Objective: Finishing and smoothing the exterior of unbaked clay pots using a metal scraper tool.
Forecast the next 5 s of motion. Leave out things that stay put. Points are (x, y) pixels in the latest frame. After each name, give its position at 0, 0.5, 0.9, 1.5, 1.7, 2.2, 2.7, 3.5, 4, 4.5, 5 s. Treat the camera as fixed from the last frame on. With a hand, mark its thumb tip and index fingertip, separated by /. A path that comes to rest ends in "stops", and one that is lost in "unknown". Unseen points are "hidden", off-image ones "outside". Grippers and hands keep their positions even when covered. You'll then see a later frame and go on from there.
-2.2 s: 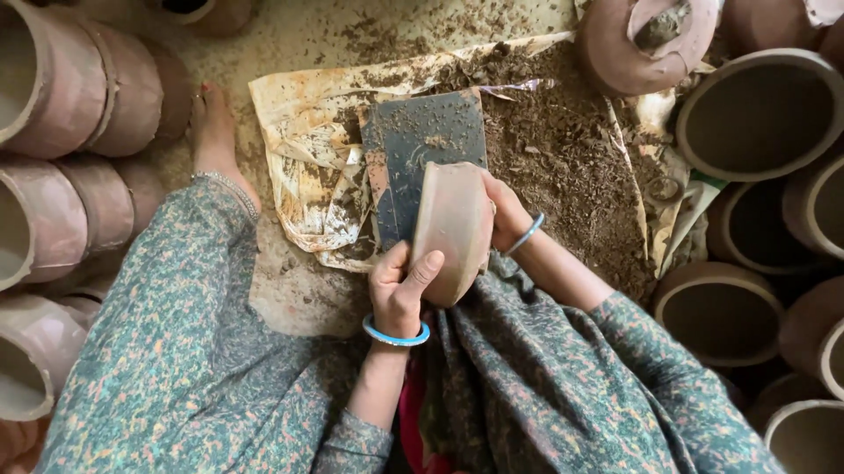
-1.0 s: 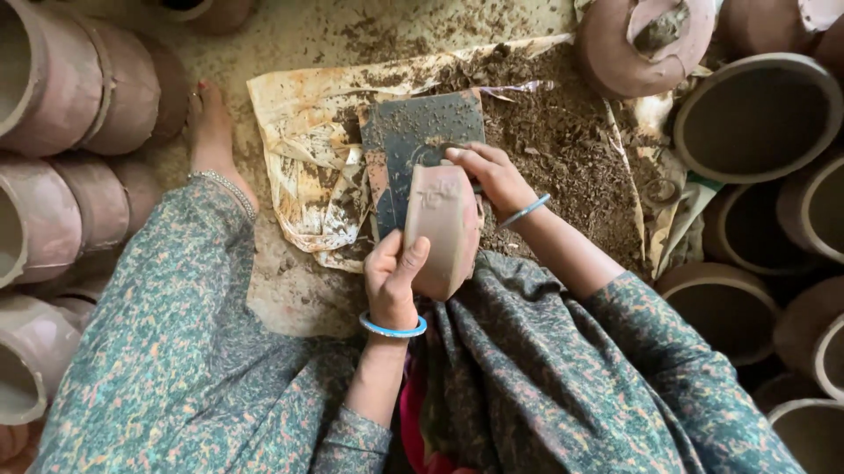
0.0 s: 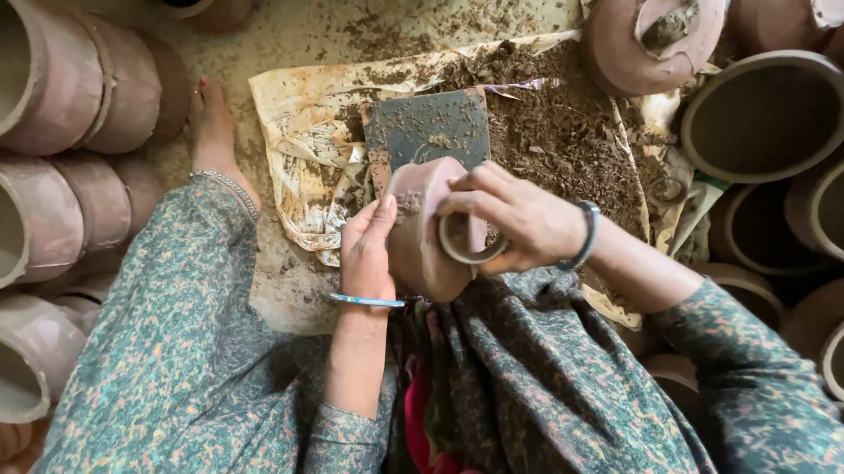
small unbaked clay pot: (422, 224) (444, 189) (424, 164) (437, 185) (470, 191) (461, 202) (442, 173) (458, 191) (455, 179) (446, 194) (432, 181)
metal ring scraper: (472, 234) (537, 174) (459, 184) (558, 155) (520, 145) (490, 149) (461, 197) (552, 206) (494, 206) (533, 236) (465, 232)
left hand: (386, 197)/(405, 194) (471, 217)/(454, 183) (479, 221)/(458, 179) (452, 210)/(437, 182) (442, 210)/(437, 226) (450, 192)/(458, 204) (476, 234)/(461, 194) (458, 208)/(449, 183) (443, 201)/(445, 185) (392, 184)/(409, 170) (391, 186)/(416, 168)
right hand: (473, 266)/(446, 203) (520, 200)/(520, 138) (454, 215)/(443, 149) (533, 195)/(529, 147) (529, 127)/(517, 135) (477, 172)/(475, 125) (454, 223)/(448, 164) (538, 230)/(537, 175) (486, 237)/(479, 168) (502, 234)/(528, 193) (447, 256)/(461, 194)

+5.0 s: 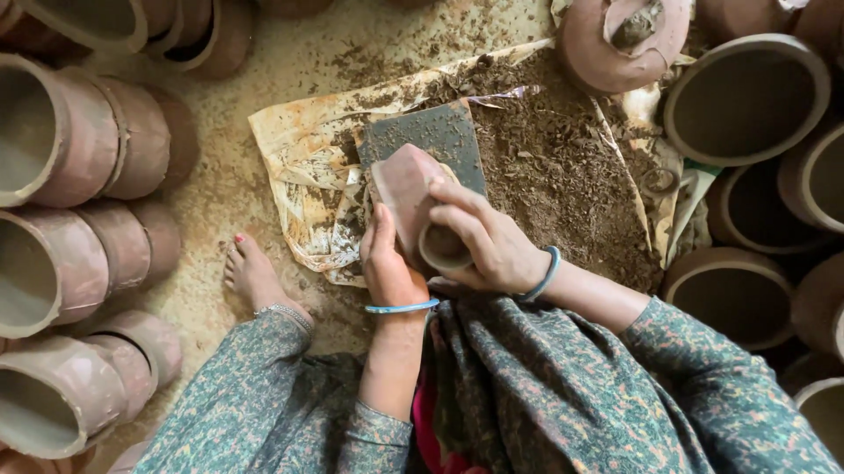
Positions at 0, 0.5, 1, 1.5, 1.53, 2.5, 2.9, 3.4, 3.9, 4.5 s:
small unbaked clay pot: (413, 198) (411, 205) (425, 218) (411, 208) (410, 206) (453, 222) (428, 200) (401, 199) (399, 195) (428, 217)
metal ring scraper: (446, 245) (448, 280) (432, 165) (445, 161) (446, 160) (475, 151) (452, 225) (506, 143) (496, 159) (477, 189)
left hand: (373, 207)/(396, 186) (368, 205)/(391, 192) (409, 212)/(427, 209) (365, 204)/(386, 188) (363, 203)/(391, 186) (440, 212)/(449, 210) (392, 207)/(426, 214) (386, 209)/(386, 194) (363, 210)/(369, 192) (390, 212)/(412, 199)
right hand: (433, 269)/(436, 209) (440, 287)/(435, 251) (421, 189)/(419, 149) (455, 287)/(427, 268) (451, 282)/(426, 259) (456, 173)/(463, 124) (451, 257)/(430, 193) (484, 167)/(491, 122) (417, 263)/(400, 231) (490, 217)/(484, 146)

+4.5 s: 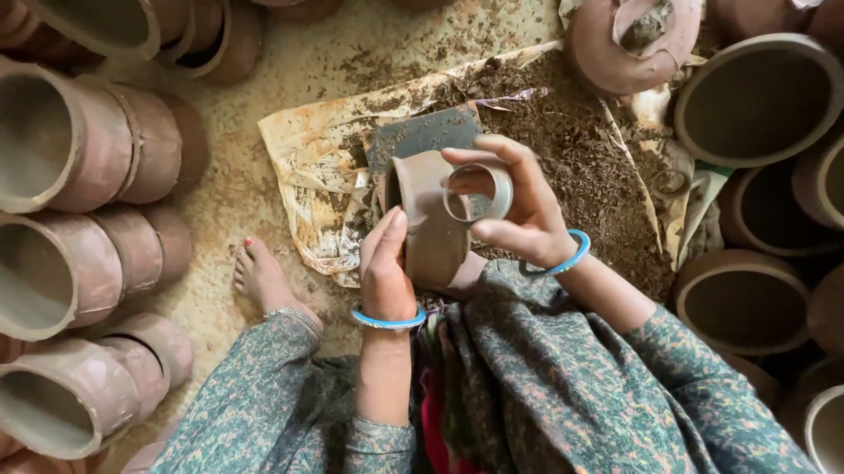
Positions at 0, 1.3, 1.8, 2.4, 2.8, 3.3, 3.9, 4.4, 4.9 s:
small unbaked clay pot: (430, 220) (424, 201) (429, 215) (433, 206) (431, 207) (427, 208) (441, 228) (419, 195) (404, 191)
metal ring scraper: (477, 192) (466, 202) (500, 211) (465, 229) (459, 236) (464, 233) (479, 223) (444, 232) (440, 221)
left hand: (391, 215)/(414, 202) (416, 215)/(435, 199) (394, 210)/(433, 194) (398, 219)/(435, 202) (406, 224)/(443, 202) (428, 225)/(449, 208) (436, 227)/(448, 207) (358, 222)/(435, 186) (345, 231)/(419, 185)
right hand: (491, 221)/(485, 149) (444, 234)/(455, 173) (476, 231)/(492, 149) (451, 264)/(442, 191) (446, 266)/(442, 197) (460, 268)/(442, 197) (469, 259)/(451, 201) (424, 252)/(436, 198) (421, 242)/(429, 185)

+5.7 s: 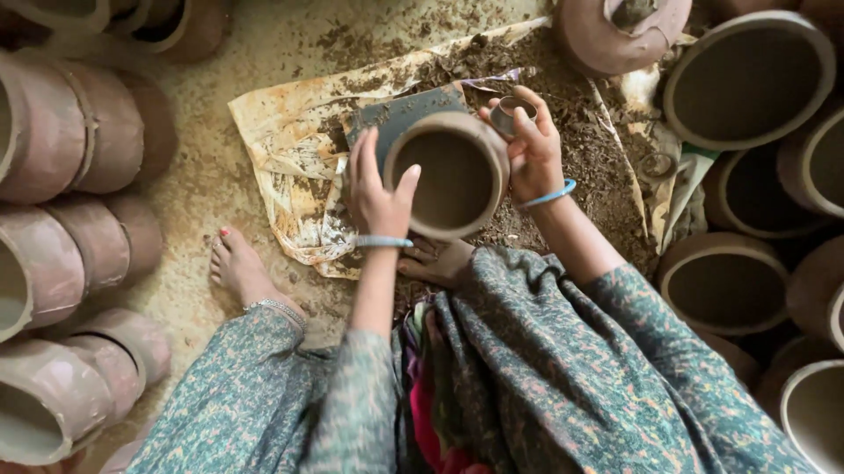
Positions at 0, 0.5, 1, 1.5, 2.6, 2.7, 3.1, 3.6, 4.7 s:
small unbaked clay pot: (446, 175) (450, 186) (455, 185) (453, 185) (454, 192) (454, 193) stops
metal ring scraper: (514, 117) (499, 132) (492, 132) (495, 130) (450, 125) (442, 126) (484, 135) (465, 134) (469, 131)
left hand: (407, 163)/(372, 131) (403, 209)/(386, 166) (412, 171)/(421, 132) (408, 174)/(419, 133) (408, 175)/(424, 132) (408, 176)/(421, 131) (413, 170)/(428, 141) (398, 199)/(410, 155) (401, 192)/(409, 151)
right hand: (526, 109)/(526, 86) (516, 128)/(502, 126) (501, 130)/(485, 130) (508, 124)/(487, 128) (446, 126)/(439, 127) (440, 134)/(434, 132) (497, 131)/(490, 131) (465, 134)/(456, 128) (468, 132)/(461, 131)

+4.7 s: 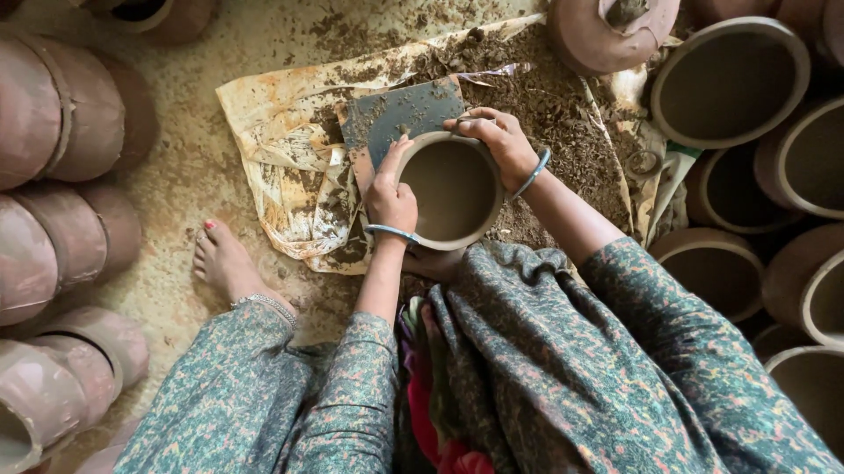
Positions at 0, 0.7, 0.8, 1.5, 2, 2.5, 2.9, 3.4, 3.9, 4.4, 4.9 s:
metal ring scraper: (467, 122) (451, 122) (449, 123) (512, 116) (447, 118) (503, 176) (504, 134) (500, 157) (504, 216) (463, 116) (510, 214)
left hand: (397, 183)/(406, 141) (397, 178)/(409, 137) (396, 173)/(409, 132) (383, 191)/(384, 147) (473, 240)/(449, 235) (467, 219)/(459, 227) (465, 235)/(451, 227) (459, 233)/(450, 240) (474, 223)/(466, 229) (447, 239)/(437, 236) (432, 225)/(438, 225)
right hand: (466, 124)/(458, 123) (445, 124)/(440, 116) (444, 125)/(439, 116) (507, 126)/(511, 95) (441, 137)/(430, 88) (499, 192)/(506, 151) (497, 152)/(495, 106) (503, 180)/(497, 139) (503, 234)/(509, 195) (460, 138)/(447, 106) (506, 236)/(508, 195)

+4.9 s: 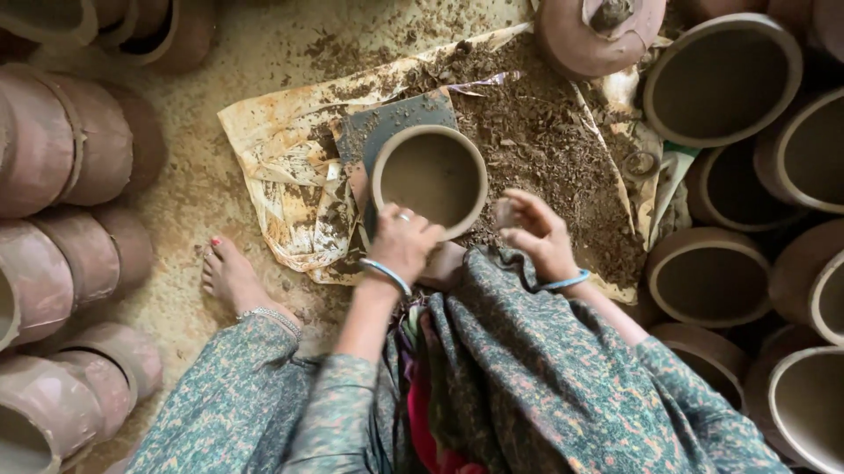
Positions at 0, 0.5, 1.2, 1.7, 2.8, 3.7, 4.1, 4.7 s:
small unbaked clay pot: (430, 182) (407, 178) (406, 181) (404, 176) (416, 175) (410, 173) (403, 175) (406, 182)
metal ring scraper: (506, 215) (484, 133) (474, 152) (470, 141) (475, 145) (452, 141) (472, 154) (349, 145)
left hand: (429, 229)/(436, 229) (477, 218)/(453, 180) (449, 207)/(450, 183) (448, 205)/(450, 180) (455, 208)/(459, 184) (441, 228)/(415, 232) (441, 226)/(422, 229) (449, 225)/(426, 230)
right hand: (504, 236)/(504, 195) (491, 149)/(486, 106) (482, 171)/(462, 138) (480, 152)/(458, 127) (481, 162)/(470, 128) (449, 167)/(442, 112) (464, 174)/(462, 124) (375, 161)/(351, 147)

